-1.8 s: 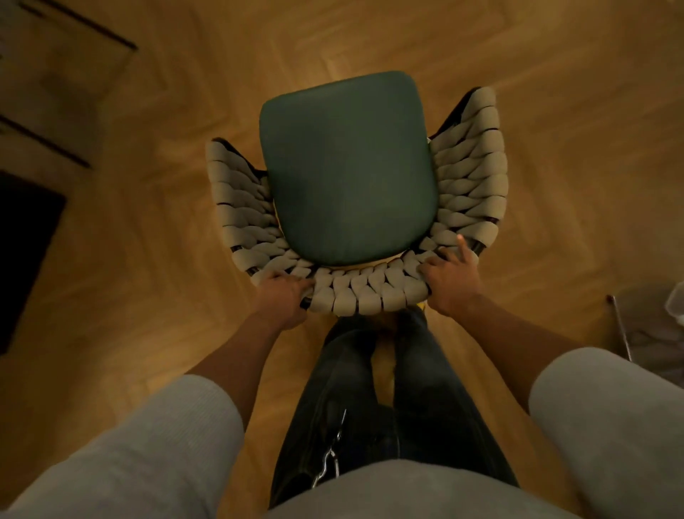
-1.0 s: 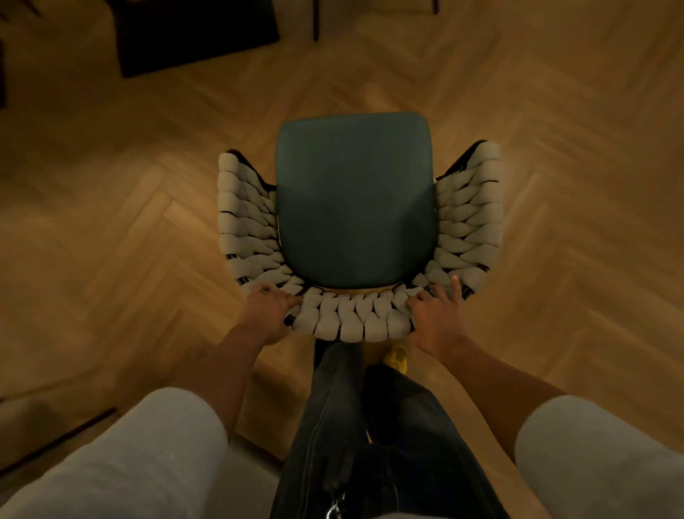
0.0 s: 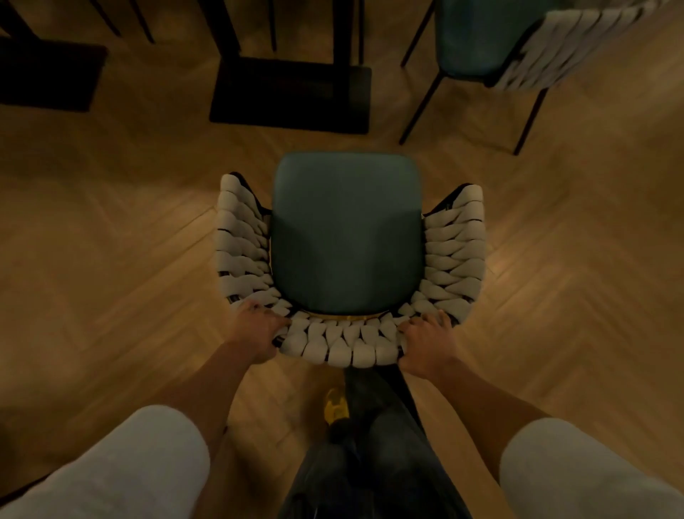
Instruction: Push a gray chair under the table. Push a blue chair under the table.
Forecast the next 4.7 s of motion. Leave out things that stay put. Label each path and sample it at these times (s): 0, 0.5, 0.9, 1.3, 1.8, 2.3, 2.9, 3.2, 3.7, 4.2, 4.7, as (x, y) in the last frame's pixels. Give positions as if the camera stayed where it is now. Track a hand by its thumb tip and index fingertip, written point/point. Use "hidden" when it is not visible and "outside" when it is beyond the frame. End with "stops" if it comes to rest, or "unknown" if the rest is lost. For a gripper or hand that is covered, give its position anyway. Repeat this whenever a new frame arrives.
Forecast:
blue-seat woven chair: (348, 251) (329, 183) (321, 150) (317, 139) (303, 152) (245, 330) stops
left hand: (271, 344)/(290, 324) (259, 269)/(277, 256) (256, 226)/(270, 217) (259, 229)/(261, 208) (220, 351)/(215, 343) outside outside outside outside outside outside
right hand: (401, 360)/(401, 333) (383, 276)/(385, 261) (371, 234)/(380, 219) (369, 207)/(372, 205) (304, 248)/(315, 248) (232, 397)/(228, 375) outside outside outside outside outside

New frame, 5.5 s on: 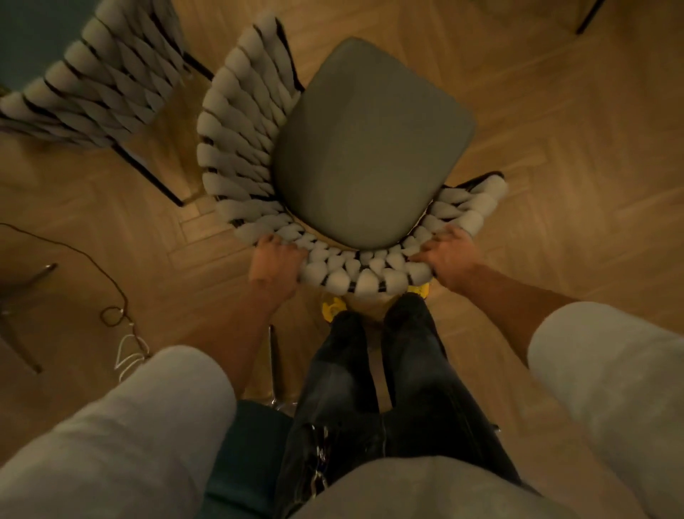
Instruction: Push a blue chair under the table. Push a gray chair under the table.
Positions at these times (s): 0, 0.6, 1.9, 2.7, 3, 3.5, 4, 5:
gray-seat woven chair: (353, 166) (362, 167) (361, 4) outside outside outside outside outside
left hand: (300, 282)/(304, 260) (274, 259)/(289, 233) (320, 53)/(328, 43) outside outside outside outside outside
right hand: (428, 268)/(412, 257) (375, 298)/(382, 274) (446, 43)/(438, 35) outside outside outside outside outside

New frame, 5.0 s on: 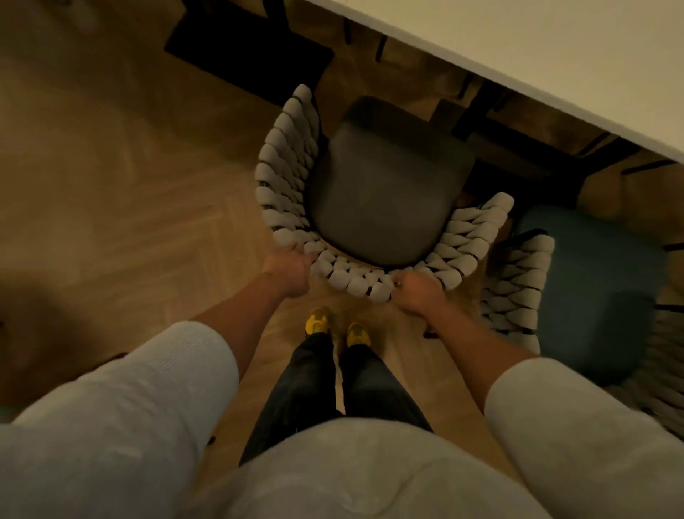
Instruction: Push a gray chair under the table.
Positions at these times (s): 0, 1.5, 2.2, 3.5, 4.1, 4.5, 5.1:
gray-seat woven chair: (379, 198) (269, 243) stops
blue-seat woven chair: (43, 462) (43, 462) (54, 485) (105, 372) (118, 297) (122, 257) (140, 188)
left hand: (301, 281)/(309, 253) outside outside outside outside outside (8, 242)/(31, 228)
right hand: (394, 291)/(394, 284) outside outside (88, 518)/(95, 487) (83, 422)/(96, 387) (88, 362)/(110, 337) (114, 280)/(131, 258)

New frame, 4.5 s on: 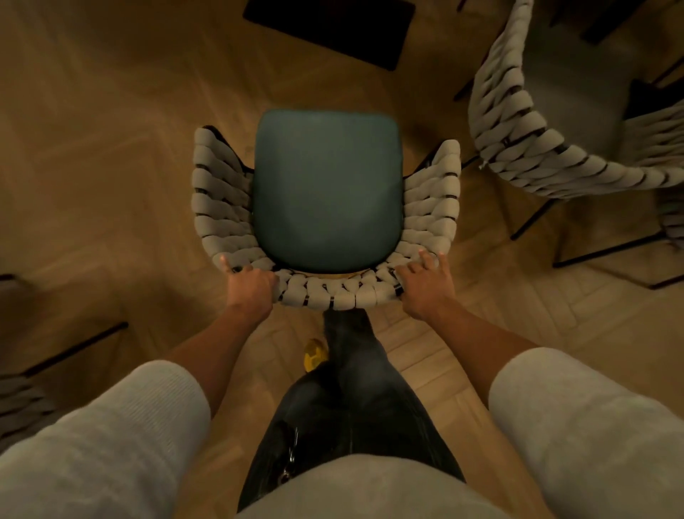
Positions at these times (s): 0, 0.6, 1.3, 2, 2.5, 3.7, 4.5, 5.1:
blue-seat woven chair: (327, 209) (348, 114) (357, 30) (367, 9) outside (299, 27) stops
gray-seat woven chair: (21, 409) (21, 409) (21, 409) (21, 409) (21, 409) (21, 409) outside outside
left hand: (265, 292)/(272, 286) (276, 184)/(286, 170) (284, 83)/(292, 68) (298, 53)/(301, 36) (292, 23)/(290, 19) (45, 300)/(51, 312) outside outside
right hand: (395, 293)/(400, 268) (400, 205)/(403, 184) (398, 112)/(400, 96) (402, 82)/(408, 65) (395, 49)/(393, 48) (102, 184)/(108, 175) outside outside

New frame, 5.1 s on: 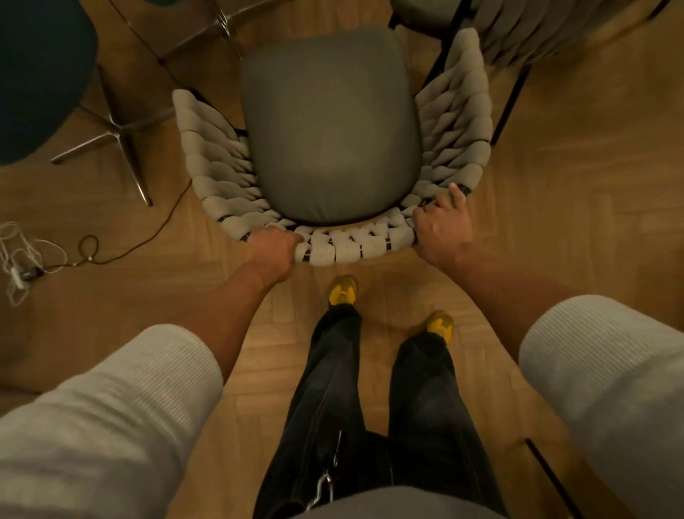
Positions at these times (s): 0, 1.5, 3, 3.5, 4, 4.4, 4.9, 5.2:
gray-seat woven chair: (333, 144) (597, 300) outside outside outside outside outside outside
left hand: (291, 259)/(299, 240) (466, 350)/(483, 331) outside outside outside outside outside outside
right hand: (411, 238)/(419, 218) (570, 428)/(580, 417) outside outside outside outside outside outside

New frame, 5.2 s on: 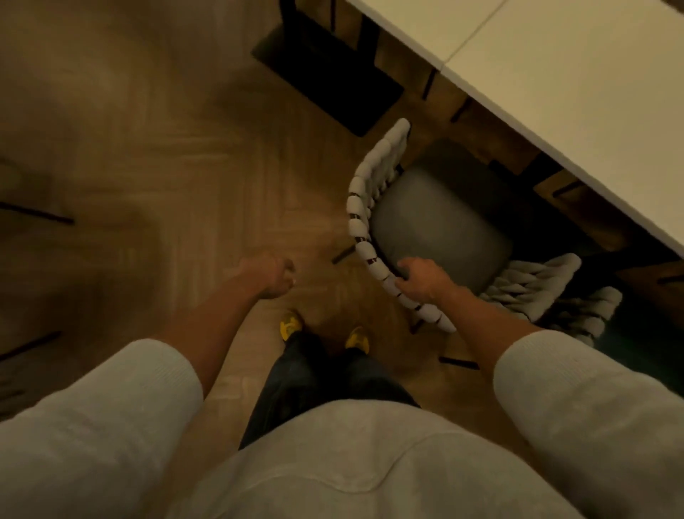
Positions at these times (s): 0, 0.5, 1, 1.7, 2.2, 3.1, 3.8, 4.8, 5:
gray-seat woven chair: (444, 230) (407, 231) stops
gray-seat woven chair: outside outside outside outside outside (72, 421) (172, 395) (236, 320) (231, 299)
left hand: (294, 281)/(290, 268) (136, 347)/(134, 335) outside outside outside outside (39, 283)/(49, 306) (18, 247)/(48, 260) outside/(33, 254)
right hand: (395, 280)/(400, 270) (254, 266)/(266, 243) (82, 299)/(87, 275) outside outside outside outside outside/(6, 371) outside/(12, 364)

